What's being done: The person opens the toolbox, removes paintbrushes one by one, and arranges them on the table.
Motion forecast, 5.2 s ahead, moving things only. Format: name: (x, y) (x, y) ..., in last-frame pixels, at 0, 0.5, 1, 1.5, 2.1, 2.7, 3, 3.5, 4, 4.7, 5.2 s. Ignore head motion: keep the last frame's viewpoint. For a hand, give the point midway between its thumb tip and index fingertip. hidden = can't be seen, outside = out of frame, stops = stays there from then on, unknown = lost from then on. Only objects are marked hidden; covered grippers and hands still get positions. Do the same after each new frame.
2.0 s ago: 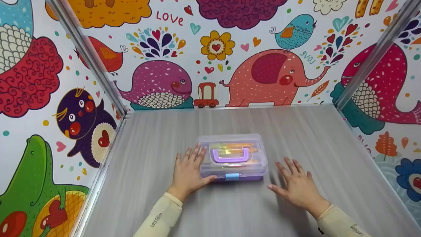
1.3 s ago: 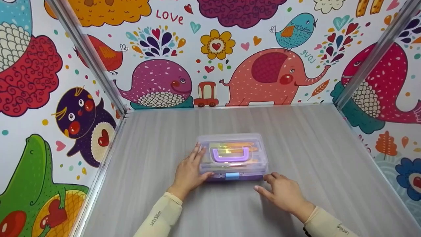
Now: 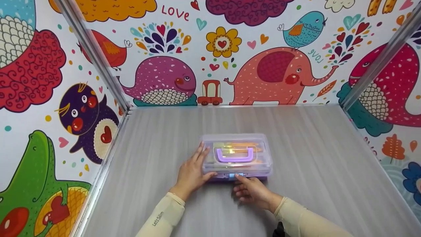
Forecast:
left hand: (213, 164) (213, 164) (212, 164) (212, 164) (212, 164) (212, 164) (213, 163) (212, 162) (211, 154) (210, 149) (208, 149)
right hand: (235, 182) (235, 182) (236, 182) (236, 180) (236, 191) (272, 177) (267, 164) (266, 162) (267, 157) stops

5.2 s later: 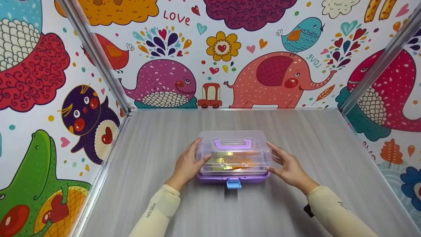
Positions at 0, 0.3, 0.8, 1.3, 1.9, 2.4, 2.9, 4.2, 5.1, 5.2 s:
purple toolbox with clear lid: (234, 159) (234, 159) (233, 158) (233, 158) (233, 155) (233, 153) (233, 152) stops
left hand: (206, 150) (201, 159) (203, 170) stops
right hand: (266, 159) (267, 158) (266, 156) (266, 151) (267, 136) (266, 128) (267, 122) (265, 121) (263, 124) (262, 124)

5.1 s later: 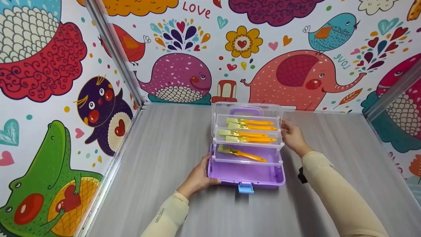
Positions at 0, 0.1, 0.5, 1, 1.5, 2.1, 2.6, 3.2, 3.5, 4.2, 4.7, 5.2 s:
orange-handled paintbrush: (242, 154) (242, 154) (242, 154) (242, 154) (242, 154) (242, 154) (242, 154) (242, 154) (242, 154) (241, 156) (243, 153) (257, 149)
right hand: (281, 126) (280, 127) (278, 127) (275, 130) (274, 131) (274, 136) (277, 137) (268, 136) (249, 144) (243, 150) (245, 147) (256, 144)

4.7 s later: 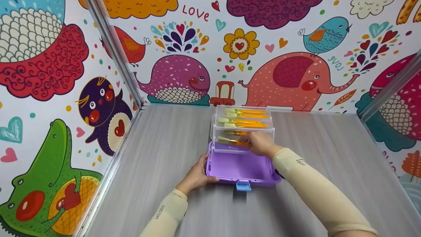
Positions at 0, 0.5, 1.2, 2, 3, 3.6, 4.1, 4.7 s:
orange-handled paintbrush: (239, 143) (248, 137) (289, 142) (293, 162) (285, 163) (286, 163) (285, 163) (286, 171)
right hand: (243, 146) (254, 143) (290, 149) (293, 167) (285, 169) (285, 170) (287, 170) (289, 151)

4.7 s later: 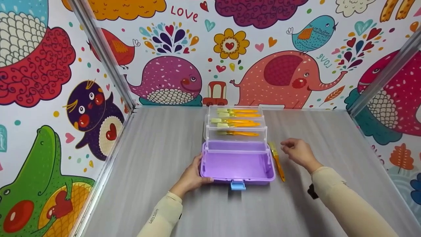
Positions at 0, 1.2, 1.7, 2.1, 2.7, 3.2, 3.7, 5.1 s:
orange-handled paintbrush: (237, 134) (236, 133) (237, 138) (237, 138) (238, 139) (237, 140) (239, 139) (258, 136)
right hand: (282, 149) (241, 143) (244, 143) (245, 144) (245, 144) (244, 145) (245, 144) (263, 144)

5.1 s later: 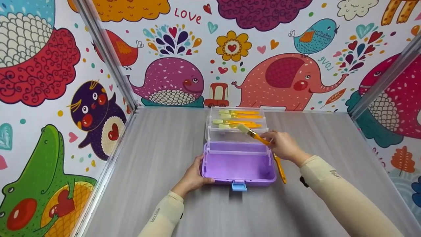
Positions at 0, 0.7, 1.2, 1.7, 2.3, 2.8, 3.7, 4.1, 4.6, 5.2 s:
orange-handled paintbrush: (259, 138) (280, 140) (287, 144) (290, 153) (288, 159) stops
right hand: (265, 145) (285, 148) (291, 152) (292, 159) (292, 164) (289, 165) (288, 166) (289, 167) (290, 168) (292, 160)

